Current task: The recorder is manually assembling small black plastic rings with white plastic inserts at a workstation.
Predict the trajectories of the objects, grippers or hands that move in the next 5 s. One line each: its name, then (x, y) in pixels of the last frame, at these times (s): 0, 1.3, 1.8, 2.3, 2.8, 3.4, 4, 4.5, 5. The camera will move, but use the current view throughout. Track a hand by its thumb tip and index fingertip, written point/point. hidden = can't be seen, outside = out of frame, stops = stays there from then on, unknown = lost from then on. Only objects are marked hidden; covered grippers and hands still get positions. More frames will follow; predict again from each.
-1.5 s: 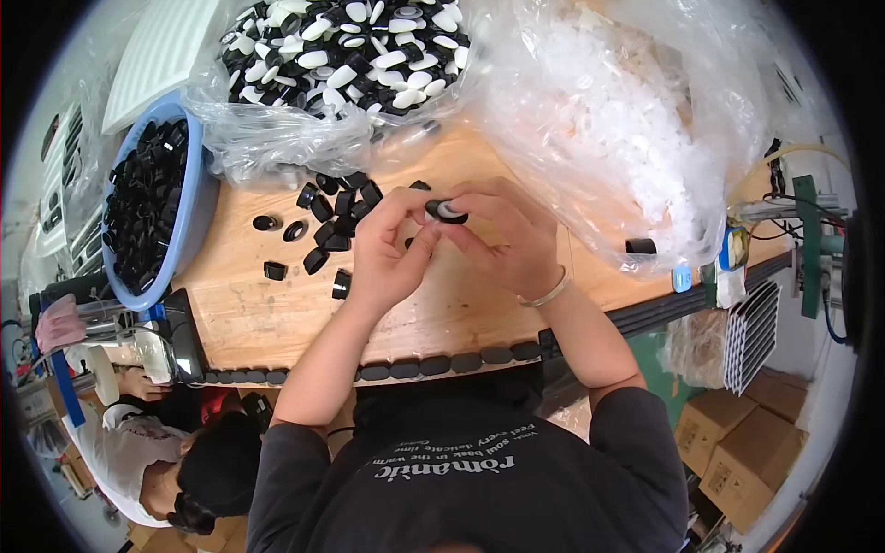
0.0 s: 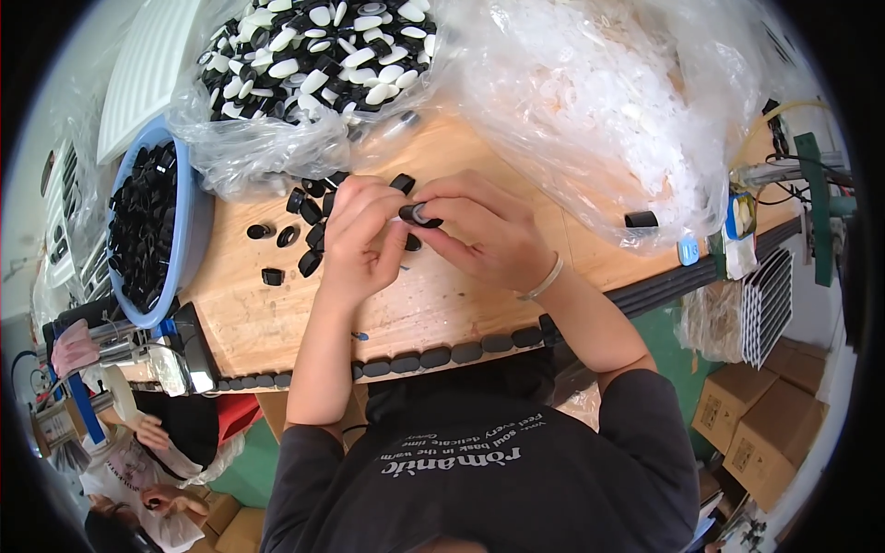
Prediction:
black plastic ring: (420, 216) (392, 191) (410, 207) (413, 203) (412, 203) (414, 218) (404, 217) (400, 218) (396, 218)
white plastic insert: (419, 214) (380, 205) (395, 218) (394, 214) (393, 215) (394, 226) (387, 228) (382, 229) (380, 226)
translucent plastic strip: hidden hidden hidden hidden (643, 176) (440, 211) (414, 216) (401, 226) hidden
left hand: (401, 220)/(406, 204) (395, 210)/(377, 172) (418, 224)/(401, 188) (416, 222)/(401, 185) (419, 222)/(402, 186) (423, 229)/(393, 201) (418, 227)/(384, 202) (405, 226)/(374, 201) (408, 226)/(376, 197)
right hand: (424, 227)/(429, 214) (604, 106)/(601, 100) (657, 188)/(660, 182) (669, 190)/(667, 180) (649, 192)/(648, 180) (453, 207)/(465, 197) (428, 220)/(437, 220) (420, 238)/(416, 234) (403, 228)/(392, 205)

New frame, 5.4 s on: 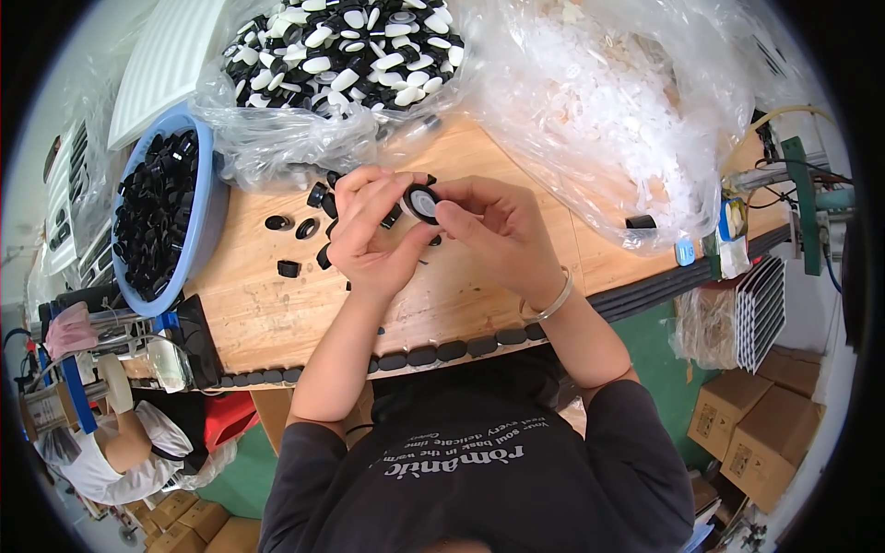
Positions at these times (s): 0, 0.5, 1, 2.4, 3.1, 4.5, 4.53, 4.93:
black plastic ring: (423, 205) (428, 208) (429, 210) (434, 191) (449, 204) (455, 181) (455, 179) (496, 135)
white plastic insert: (407, 209) (413, 213) hidden hidden (434, 212) (435, 189) (435, 188) (466, 134)
translucent plastic cap: hidden hidden hidden (438, 178) (459, 201) hidden hidden hidden
left hand: (439, 218)/(412, 179) (442, 223)/(421, 181) (437, 217)/(421, 187) (443, 206)/(426, 172) (455, 219)/(443, 182) (423, 192)/(421, 193) (421, 190)/(419, 191) (367, 459)/(358, 471)
right hand: (435, 215)/(424, 197) (431, 213)/(421, 195) (425, 210)/(416, 196) (444, 188)/(451, 184) (455, 199)/(448, 193) (453, 190)/(448, 185) (454, 187)/(449, 181) (491, 144)/(484, 141)

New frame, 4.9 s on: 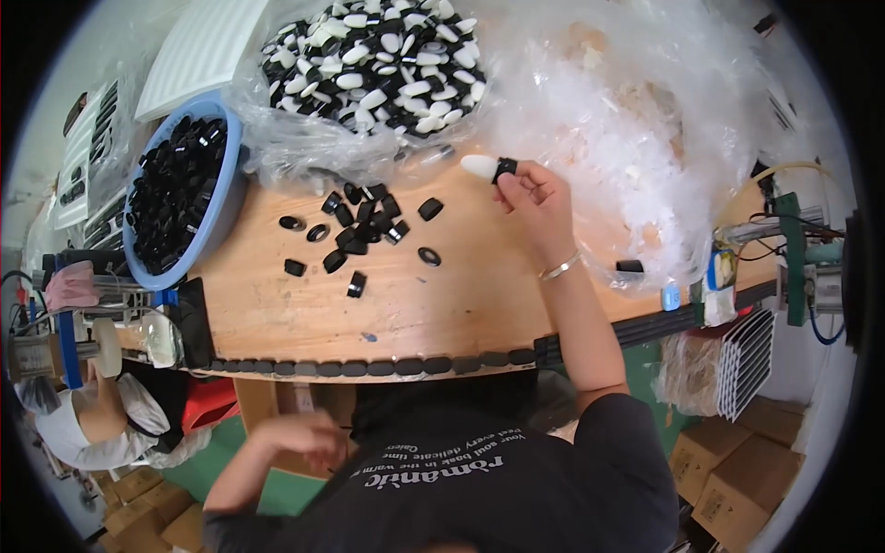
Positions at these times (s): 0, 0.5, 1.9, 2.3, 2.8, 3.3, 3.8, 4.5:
black plastic ring: (505, 170) (487, 174) hidden hidden hidden hidden hidden hidden
black plastic ring: (429, 256) (429, 256) (424, 254) (451, 211) (432, 209) (437, 208) (443, 204) (450, 199)
white plastic insert: hidden hidden hidden (632, 144) (448, 194) (452, 202) (454, 202) (436, 205)
left hand: (344, 456)/(334, 468) (317, 492)/(312, 496) (413, 281)/(434, 254) (445, 233)/(450, 213) (426, 217)/(423, 192) (435, 220)/(420, 193) (423, 210)/(422, 208) (427, 215)/(427, 211)
right hand: (499, 178)/(494, 174) (483, 184)/(479, 174) (653, 180)/(656, 165) (614, 142)/(618, 138) (448, 202)/(450, 189) (444, 214)/(433, 202) (443, 216)/(450, 189) (448, 210)/(473, 181)

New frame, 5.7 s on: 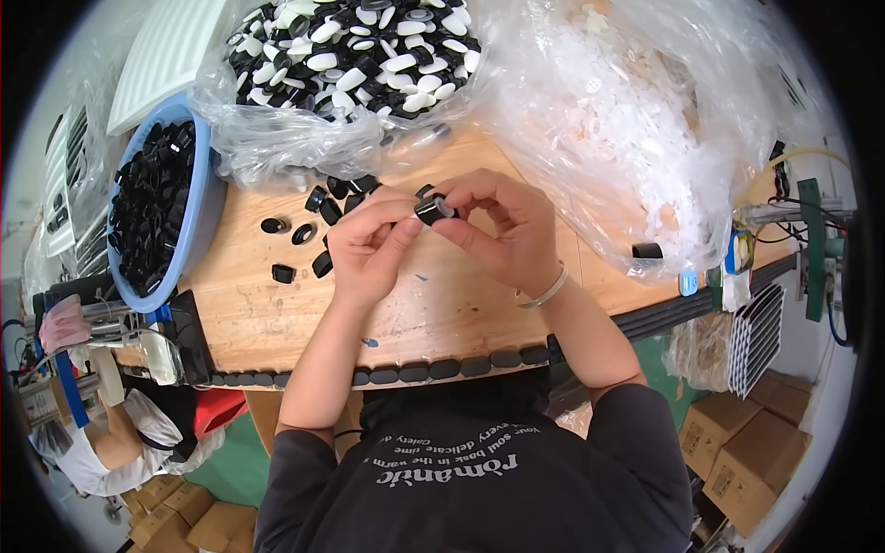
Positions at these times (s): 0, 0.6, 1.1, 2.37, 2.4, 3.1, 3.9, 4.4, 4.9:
black plastic ring: (434, 209) (429, 221) (428, 212) (377, 195) (381, 193) (403, 204) (424, 222) (417, 219) (410, 202)
white plastic insert: (419, 216) (432, 219) (429, 211) (376, 193) (380, 191) (400, 205) (421, 221) (416, 219) (404, 207)
translucent plastic strip: hidden hidden hidden hidden hidden hidden (656, 206) (458, 207) (577, 138)
left hand: (422, 227)/(425, 216) (416, 223)/(419, 212) (417, 223)/(420, 211) (389, 210)/(362, 173) (392, 211)/(366, 173) (412, 221)/(395, 182) (431, 234)/(417, 197) (431, 232)/(405, 200) (424, 218)/(396, 188)
right hand: (439, 229)/(447, 207) (435, 233)/(441, 218) (434, 229)/(437, 217) (600, 106)/(599, 102) (615, 106)/(614, 103) (647, 132)/(648, 126) (657, 210)/(660, 204) (493, 194)/(502, 168) (578, 147)/(587, 138)

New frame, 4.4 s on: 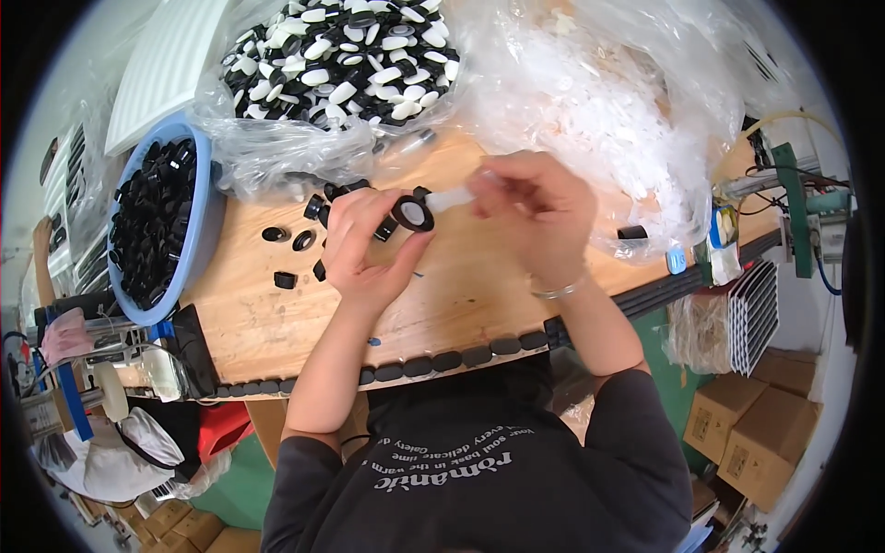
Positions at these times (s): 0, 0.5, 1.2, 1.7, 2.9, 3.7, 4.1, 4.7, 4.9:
white plastic insert: (411, 213) (399, 204) (411, 208) hidden (403, 224) (397, 216) (390, 208) (402, 212) (405, 215)
translucent plastic strip: (449, 198) (553, 130) (435, 198) (424, 209) hidden hidden hidden hidden hidden
translucent plastic cap: hidden hidden hidden hidden hidden hidden (567, 102) (429, 200) (430, 202)
right hand: (480, 184)/(486, 159) (554, 138)/(562, 129) (451, 201)/(451, 176) (433, 211)/(446, 200) (418, 222)/(405, 204) (433, 204)/(426, 197) (569, 104)/(562, 99) (439, 198)/(444, 199) (436, 201)/(446, 204)

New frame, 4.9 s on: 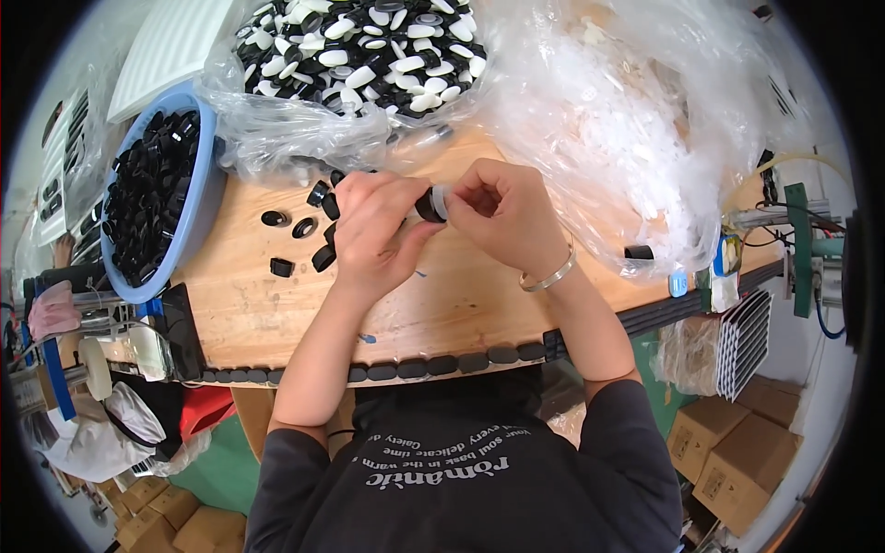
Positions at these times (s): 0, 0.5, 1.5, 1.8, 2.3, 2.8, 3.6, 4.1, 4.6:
black plastic ring: (430, 205) (437, 213) (452, 181) (452, 184) (450, 187) (398, 87) hidden hidden hidden
white plastic insert: (413, 213) (421, 219) (426, 187) (420, 188) (423, 195) (371, 100) hidden hidden hidden
black plastic ring: (428, 196) (428, 196) (428, 196) (428, 196) (428, 196) (428, 196) (427, 210) (436, 200) (448, 201)
white plastic insert: hidden hidden hidden hidden hidden hidden (656, 137) (602, 129) (481, 166)
left hand: (437, 223)/(426, 188) (445, 231)/(436, 192) (410, 193)/(411, 190) (394, 184)/(398, 191) (416, 198)/(420, 189) (408, 181)/(409, 171) (424, 220)/(430, 195) (428, 222)/(429, 205) (440, 217)/(447, 196)
right hand: (447, 201)/(457, 205) (443, 218)/(448, 206) (455, 185)/(448, 165) (456, 189)/(449, 165) (457, 192)/(449, 167) (417, 117)/(404, 76) (648, 137)/(649, 126) (573, 123)/(586, 119) (486, 175)/(476, 164)

